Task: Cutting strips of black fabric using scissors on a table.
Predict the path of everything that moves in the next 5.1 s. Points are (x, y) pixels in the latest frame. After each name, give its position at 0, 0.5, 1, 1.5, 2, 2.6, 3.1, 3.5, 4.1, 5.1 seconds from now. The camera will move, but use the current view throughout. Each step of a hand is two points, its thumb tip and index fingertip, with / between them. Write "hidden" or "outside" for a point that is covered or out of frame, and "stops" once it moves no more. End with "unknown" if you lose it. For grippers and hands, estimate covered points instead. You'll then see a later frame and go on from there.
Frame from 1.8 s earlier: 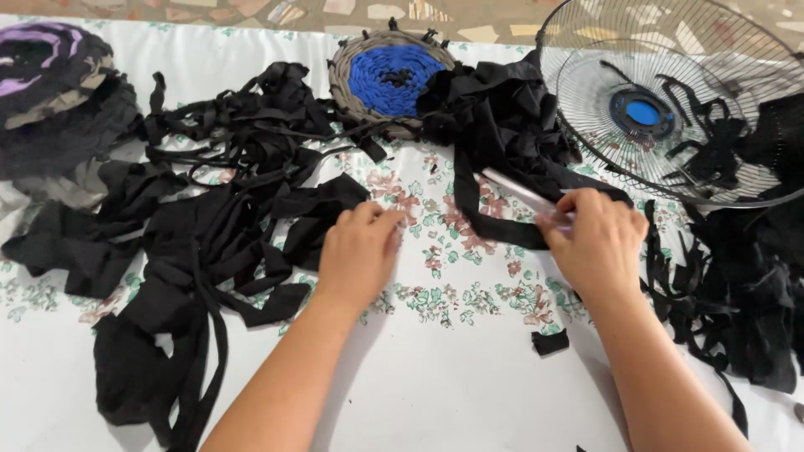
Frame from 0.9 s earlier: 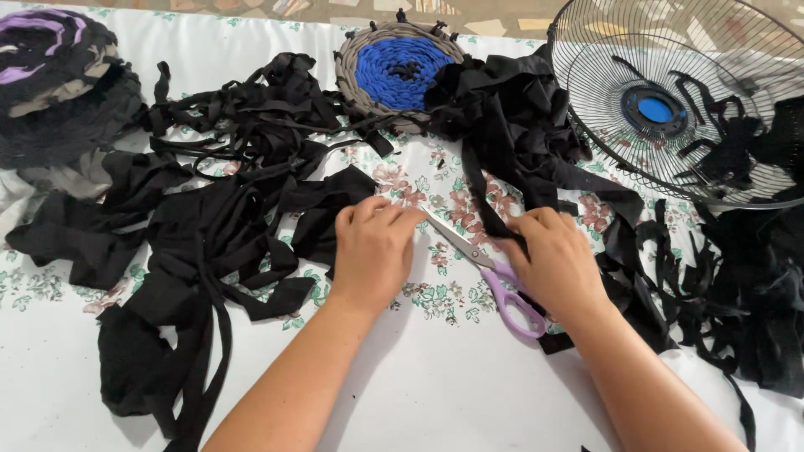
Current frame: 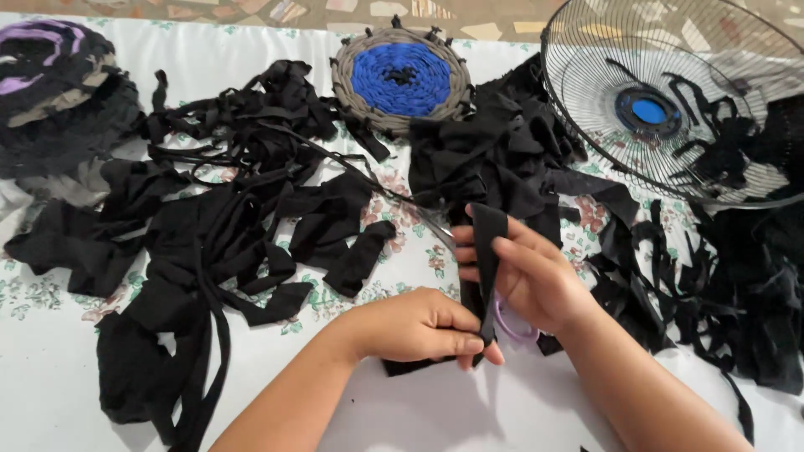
long black fabric strip: (482, 282) (448, 301) (445, 318) (401, 265) (469, 302) (460, 289) (464, 284) (454, 290) (448, 308) (462, 298)
bunch of black fabric strips: (487, 157) (482, 175) (494, 142) stops
left hand: (478, 350)/(496, 360) (437, 269)/(457, 270) (436, 303)/(457, 309) (341, 231)/(369, 244) (465, 288)/(469, 244) (456, 286)/(466, 279) (457, 291)/(475, 257) (439, 256)/(437, 220) (456, 264)/(450, 254) (458, 320)/(463, 313)
right hand: (497, 229)/(474, 210) (488, 287)/(467, 282) (472, 191)/(460, 180) (520, 260)/(509, 246) (507, 267)/(491, 255) (528, 274)/(505, 211) (540, 247)/(530, 186) (483, 269)/(479, 250) (472, 290)/(469, 266) (521, 237)/(511, 238)

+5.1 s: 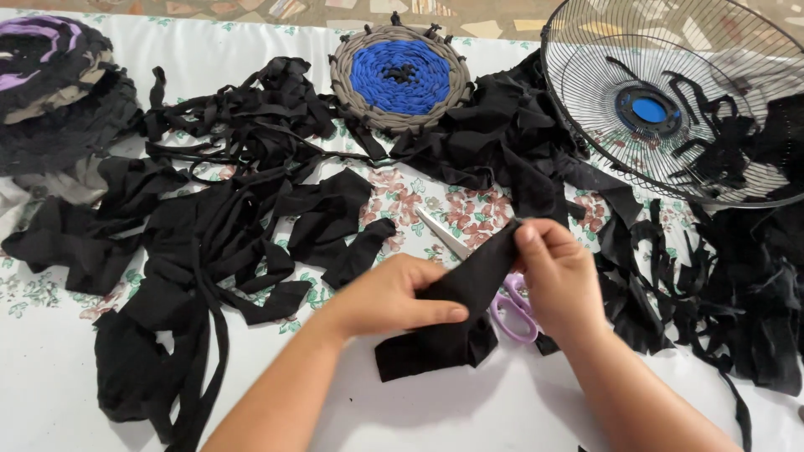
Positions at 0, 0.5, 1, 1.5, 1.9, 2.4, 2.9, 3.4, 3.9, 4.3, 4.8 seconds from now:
purple-handled scissors: (500, 290) (500, 290) (500, 290) (483, 253) (491, 205) (448, 253) (445, 262) (473, 249) (479, 253) (492, 255) (495, 258)
long black fabric strip: (462, 295) (435, 325) (425, 314) (402, 306) (421, 318) (391, 300) (395, 299) (400, 292) (393, 293) (390, 293) (388, 300)
left hand: (459, 317)/(463, 310) (468, 274)/(478, 253) (453, 253)/(460, 247) (396, 206)/(404, 205) (456, 261)/(461, 257) (374, 189)/(381, 185) (394, 188)/(401, 193) (405, 174)/(415, 178) (418, 195)/(424, 202) (410, 199)/(416, 198) (411, 216)/(415, 209)
right hand: (521, 234)/(511, 235) (496, 262)/(484, 263) (506, 248)/(493, 243) (503, 283)/(516, 280) (475, 265)/(477, 243) (466, 294)/(453, 288) (446, 299)/(449, 309) (474, 283)/(486, 297) (488, 297)/(500, 299) (501, 296)/(518, 296) (509, 299)/(528, 296)

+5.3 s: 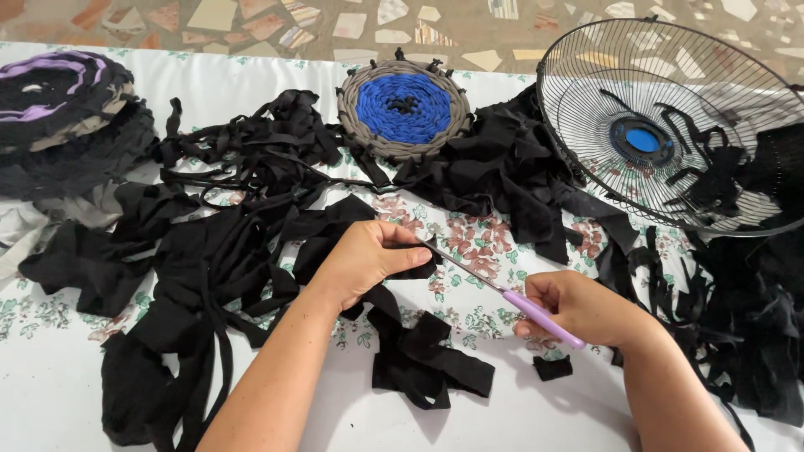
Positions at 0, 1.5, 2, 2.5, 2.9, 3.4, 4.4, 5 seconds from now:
purple-handled scissors: (501, 290) (527, 231) (591, 210) (549, 243) (507, 257) (565, 232) (539, 250) (536, 243)
long black fabric strip: (392, 324) (429, 325) (458, 274) (431, 297) (456, 293) (466, 266) (459, 269) (457, 263)
left hand: (426, 256)/(423, 248) (467, 270)/(466, 243) (403, 277)/(427, 264) (423, 223)/(432, 193) (420, 228)/(454, 235) (453, 300)/(459, 300) (456, 292)/(439, 263) (458, 299)/(451, 268)
right hand: (515, 326)/(542, 317) (489, 284)/(490, 261) (537, 242)/(552, 235) (502, 279)/(525, 249) (464, 313)/(475, 288) (503, 270)/(512, 257) (485, 285)/(500, 269) (483, 293)/(496, 254)

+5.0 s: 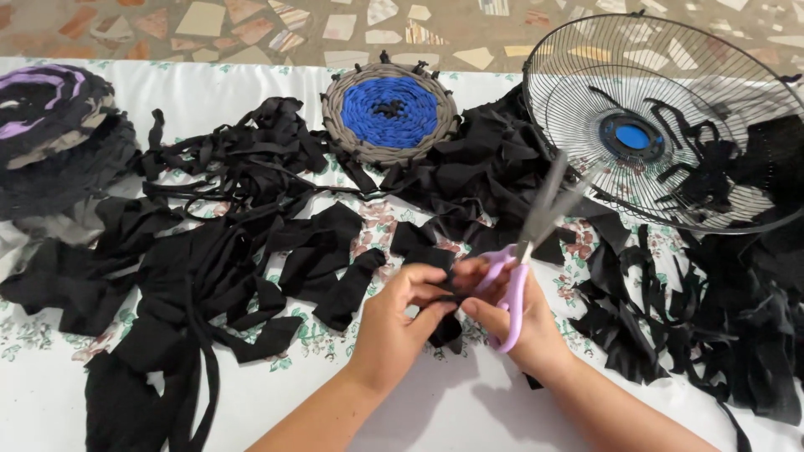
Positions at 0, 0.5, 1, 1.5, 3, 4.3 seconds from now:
purple-handled scissors: (524, 247) (506, 250) (508, 237) (507, 245) (516, 235) (431, 300)
long black fabric strip: (445, 270) (448, 291) (439, 293) (440, 291) (444, 290) (391, 276)
left hand: (446, 307)/(439, 275) (452, 318)/(446, 275) (437, 289)/(445, 281) (442, 300)/(444, 283) (443, 293)/(440, 283) (370, 235)/(382, 235)
right hand: (472, 300)/(484, 260) (461, 304)/(473, 280) (473, 290)/(469, 267) (461, 296)/(472, 275) (470, 287)/(479, 269) (432, 345)/(446, 345)

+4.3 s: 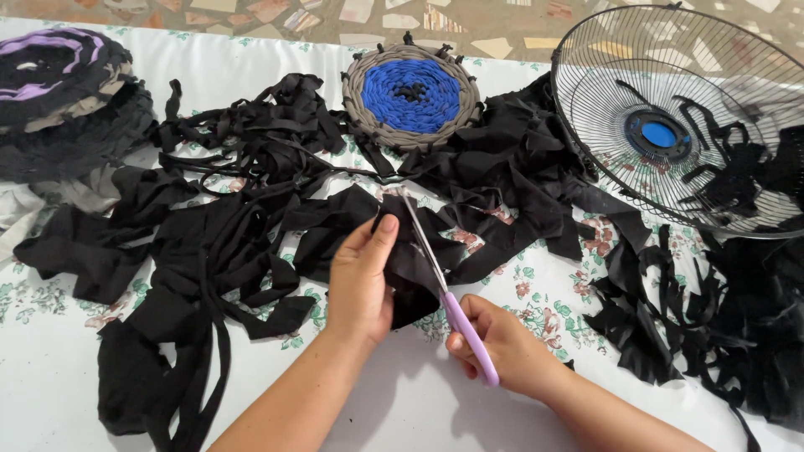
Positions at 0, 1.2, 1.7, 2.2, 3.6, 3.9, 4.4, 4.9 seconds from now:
purple-handled scissors: (445, 290) (478, 278) (482, 281) (487, 288) (484, 294) (487, 298) (534, 234) (542, 238)
long black fabric strip: (408, 264) (404, 280) (406, 283) (406, 287) (408, 295) (409, 298) (460, 275) (468, 277)
left hand: (388, 221)/(400, 222) (398, 234)/(403, 230) (412, 248)/(417, 249) (413, 260)/(414, 260) (420, 270)/(423, 268) (420, 277)/(426, 271) (466, 285)/(472, 258) (474, 292)/(472, 274)
right hand: (444, 335)/(458, 337) (488, 315)/(510, 312) (491, 321)/(515, 316) (505, 326)/(527, 318) (499, 337)/(518, 323) (503, 340)/(524, 327) (489, 295)/(497, 266) (486, 291)/(497, 271)

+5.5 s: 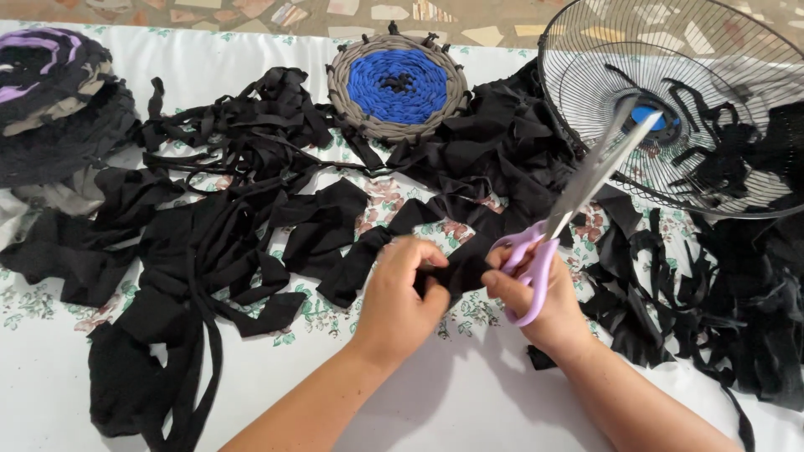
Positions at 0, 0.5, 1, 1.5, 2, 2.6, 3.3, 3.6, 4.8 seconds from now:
purple-handled scissors: (554, 226) (576, 222) (573, 212) (556, 226) (552, 224) (553, 226) (551, 230) (548, 228) (539, 231)
left hand: (437, 275)/(434, 263) (477, 295)/(471, 286) (421, 256)/(413, 253) (449, 268)/(448, 263) (457, 274)/(451, 272) (465, 276)/(452, 274) (473, 288)/(471, 278) (467, 284)/(463, 279) (457, 276)/(458, 265)
right hand: (482, 282)/(493, 268) (500, 270)/(506, 252) (509, 259)/(520, 239) (488, 282)/(494, 263) (488, 282)/(495, 261) (499, 283)/(499, 254) (488, 287)/(495, 268) (484, 289)/(491, 276) (487, 282)/(500, 251)

